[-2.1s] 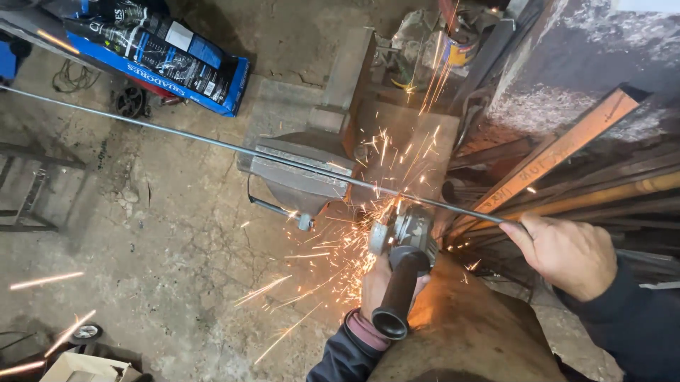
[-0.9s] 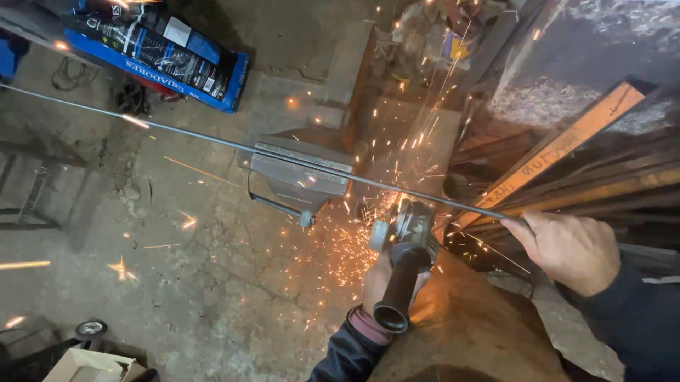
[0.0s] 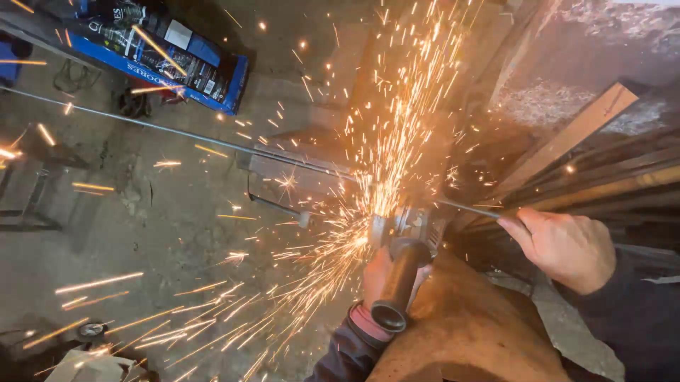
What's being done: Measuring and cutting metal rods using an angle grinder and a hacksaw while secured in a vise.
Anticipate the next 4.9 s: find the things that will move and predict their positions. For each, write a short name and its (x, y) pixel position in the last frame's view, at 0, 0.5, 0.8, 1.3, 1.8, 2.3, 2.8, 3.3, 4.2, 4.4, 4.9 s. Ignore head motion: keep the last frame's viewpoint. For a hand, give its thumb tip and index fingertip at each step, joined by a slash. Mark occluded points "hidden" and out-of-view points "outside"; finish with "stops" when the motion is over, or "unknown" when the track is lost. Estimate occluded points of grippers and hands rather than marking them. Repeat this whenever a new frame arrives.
orange and black angle grinder: (406, 242) (406, 239) (406, 239) (405, 242) (404, 267) (394, 275) (338, 297) (344, 296) (448, 168) (441, 140) (435, 128)
short steel rod piece: hidden hidden hidden (482, 211) (492, 221) (479, 230) (411, 266) (463, 271) (612, 320) (609, 357) (518, 301)
left hand: (429, 269)/(412, 247) (427, 270)/(401, 243) (428, 268)/(402, 242) (426, 271)/(414, 248) (416, 306)/(407, 279) (398, 313)/(390, 294) (335, 331)/(331, 309) (330, 322)/(342, 302) (462, 185)/(463, 175) (462, 152)/(461, 148) (466, 161)/(439, 123)
right hand: (502, 223)/(530, 232) (503, 221)/(533, 229) (504, 222)/(532, 224) (508, 221)/(532, 224) (517, 232)/(531, 222) (507, 242)/(517, 234) (431, 284)/(435, 280) (474, 303)/(456, 315) (585, 338)/(571, 342) (582, 351)/(582, 348) (511, 299)/(514, 295)

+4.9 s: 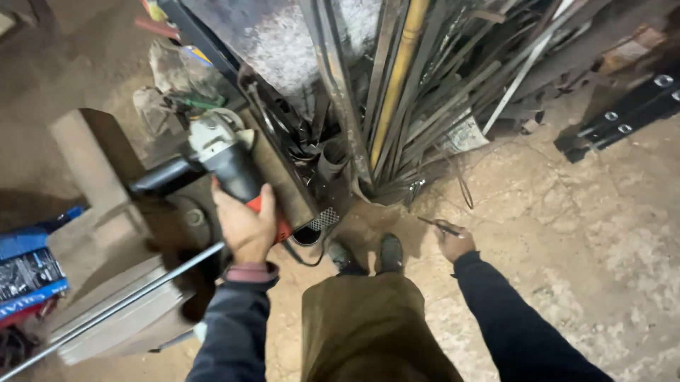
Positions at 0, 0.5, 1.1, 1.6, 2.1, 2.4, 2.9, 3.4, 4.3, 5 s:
orange and black angle grinder: (234, 172) (212, 198) (225, 187) (246, 155) stops
long steel rod: (115, 309) (115, 309) (115, 309) (115, 309) (149, 277) (191, 259) (219, 253) (294, 220) (289, 182) (281, 185)
steel vise handle: (177, 340) (177, 340) (177, 340) (177, 340) (227, 290) (267, 282) (259, 274) stops
left hand: (268, 187)/(215, 177) (261, 210)/(203, 199) (268, 238)/(214, 228) outside outside outside (32, 380)/outside (123, 324)/(128, 330) (140, 281)/(140, 288) (132, 286)/(116, 306)
right hand: (435, 230)/(437, 223) (439, 225)/(443, 225) (444, 280)/(458, 284) (256, 355)/(255, 335) (188, 314)/(194, 309) (211, 307)/(219, 295) outside (160, 268)/(164, 268) (156, 259)/(182, 231) (169, 247)/(187, 223)

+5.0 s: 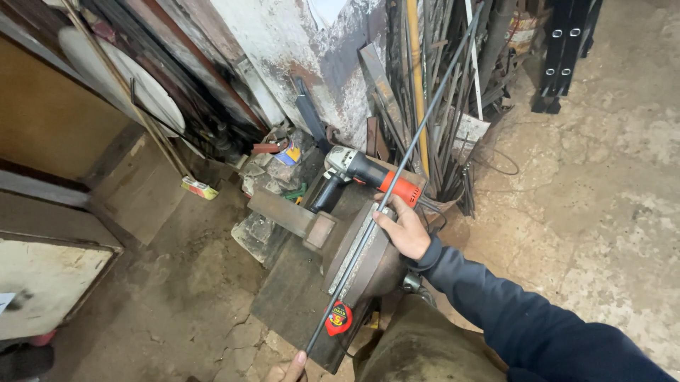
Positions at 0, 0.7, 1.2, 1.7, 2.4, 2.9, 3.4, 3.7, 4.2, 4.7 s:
long steel rod: (382, 206) (378, 202) (375, 208) (356, 255) outside stops
red tape measure with yellow blade: (338, 317) (338, 317) (338, 317) (338, 317) (341, 331) (418, 362) outside (319, 339) (369, 248) (373, 251)
steel vise handle: (411, 281) (414, 268) (393, 307) (389, 318) (398, 327) stops
left hand: (301, 356)/outside (292, 350)/(287, 381) (289, 353)/outside outside (351, 345)/(330, 319) (432, 378)/(407, 342) outside/(309, 371) (324, 339)/(317, 316) (382, 254)/(366, 221) (377, 244)/(369, 232)
right hand: (376, 215)/(376, 199) (426, 250)/(421, 236) (380, 349)/(377, 336) (372, 371)/(366, 353) (394, 364)/(395, 348) (430, 352)/(438, 352) (541, 115)/(528, 129) (442, 168)/(443, 162) (441, 165)/(441, 162) (389, 176)/(377, 169)

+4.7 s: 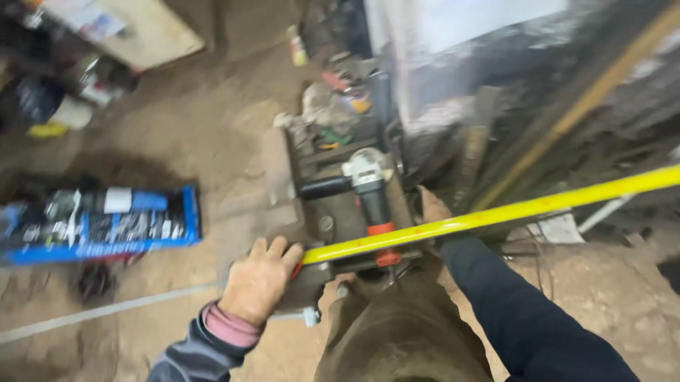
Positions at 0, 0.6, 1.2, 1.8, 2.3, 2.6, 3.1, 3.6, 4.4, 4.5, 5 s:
red tape measure with yellow blade: (291, 264) (265, 265) (269, 262) (261, 281) (254, 282) (250, 283) (246, 271) (241, 276) stops
hacksaw with yellow handle: hidden hidden hidden (411, 171) (457, 224) (484, 308) (550, 370) (383, 293) (367, 291) stops
left hand: (287, 267)/(294, 251) (262, 281)/(272, 254) (268, 271)/(277, 254) (255, 297)/(262, 280) (249, 296)/(255, 281) (245, 291)/(249, 282) (239, 286)/(247, 274) (235, 286)/(238, 280) stops
right hand: (423, 202)/(420, 185) (403, 203)/(403, 188) (378, 199)/(371, 187) (413, 199)/(416, 188) (462, 235)/(461, 230) (556, 290)/(533, 292) outside (395, 343)/(384, 343) (376, 335)/(370, 340) stops

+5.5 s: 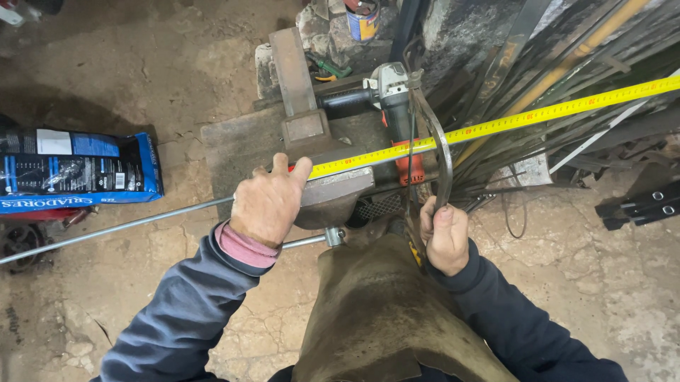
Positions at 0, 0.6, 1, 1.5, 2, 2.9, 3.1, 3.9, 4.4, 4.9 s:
red tape measure with yellow blade: (292, 172) (316, 148) (288, 137) (282, 132) (225, 127) (245, 140) stops
hacksaw with yellow handle: (429, 175) (428, 172) (428, 172) (431, 171) (427, 166) (428, 164) (433, 177) (431, 171) (447, 169) (440, 141)
left hand: (290, 179)/(292, 175) (312, 153)/(322, 131) (287, 151)/(295, 120) (280, 141)/(287, 114) (235, 135)/(210, 109) (351, 239)/(340, 231) (438, 313)/(416, 276) (467, 302)/(451, 297) (498, 308)/(485, 316) (489, 270)/(471, 275)
right hand: (446, 209)/(428, 229) (445, 210)/(426, 227) (443, 210)/(424, 229) (446, 211)/(427, 230) (442, 207)/(422, 225) (451, 179)/(436, 210) (452, 167)/(442, 201) (446, 101)/(436, 109) (422, 131)/(432, 131) (427, 127)/(430, 129)

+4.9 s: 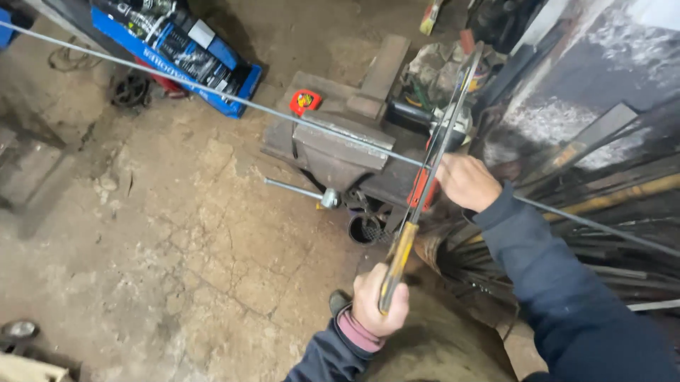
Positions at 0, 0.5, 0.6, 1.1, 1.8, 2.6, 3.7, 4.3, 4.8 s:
orange and black angle grinder: (440, 151) (440, 151) (440, 151) (440, 151) (463, 168) (387, 248) (424, 213) (426, 211) (419, 229)
hacksaw with yellow handle: (430, 175) (478, 244) (475, 261) (477, 208) hidden hidden hidden hidden hidden
left hand: (404, 294)/(389, 291) (378, 321)/(376, 292) (362, 310)/(362, 289) (391, 249)/(382, 241) (462, 205)/(446, 191) (381, 296)/(379, 273) (411, 264)/(398, 236) (407, 258)/(402, 235) (428, 259)/(407, 243)
right hand: (436, 169)/(440, 174) (482, 245)/(467, 263) (468, 274)/(457, 288) (467, 211)/(470, 220) (479, 208)/(491, 197) (357, 267)/(377, 268) (390, 269)/(412, 265) (393, 267)/(409, 264) (463, 257)/(475, 222)

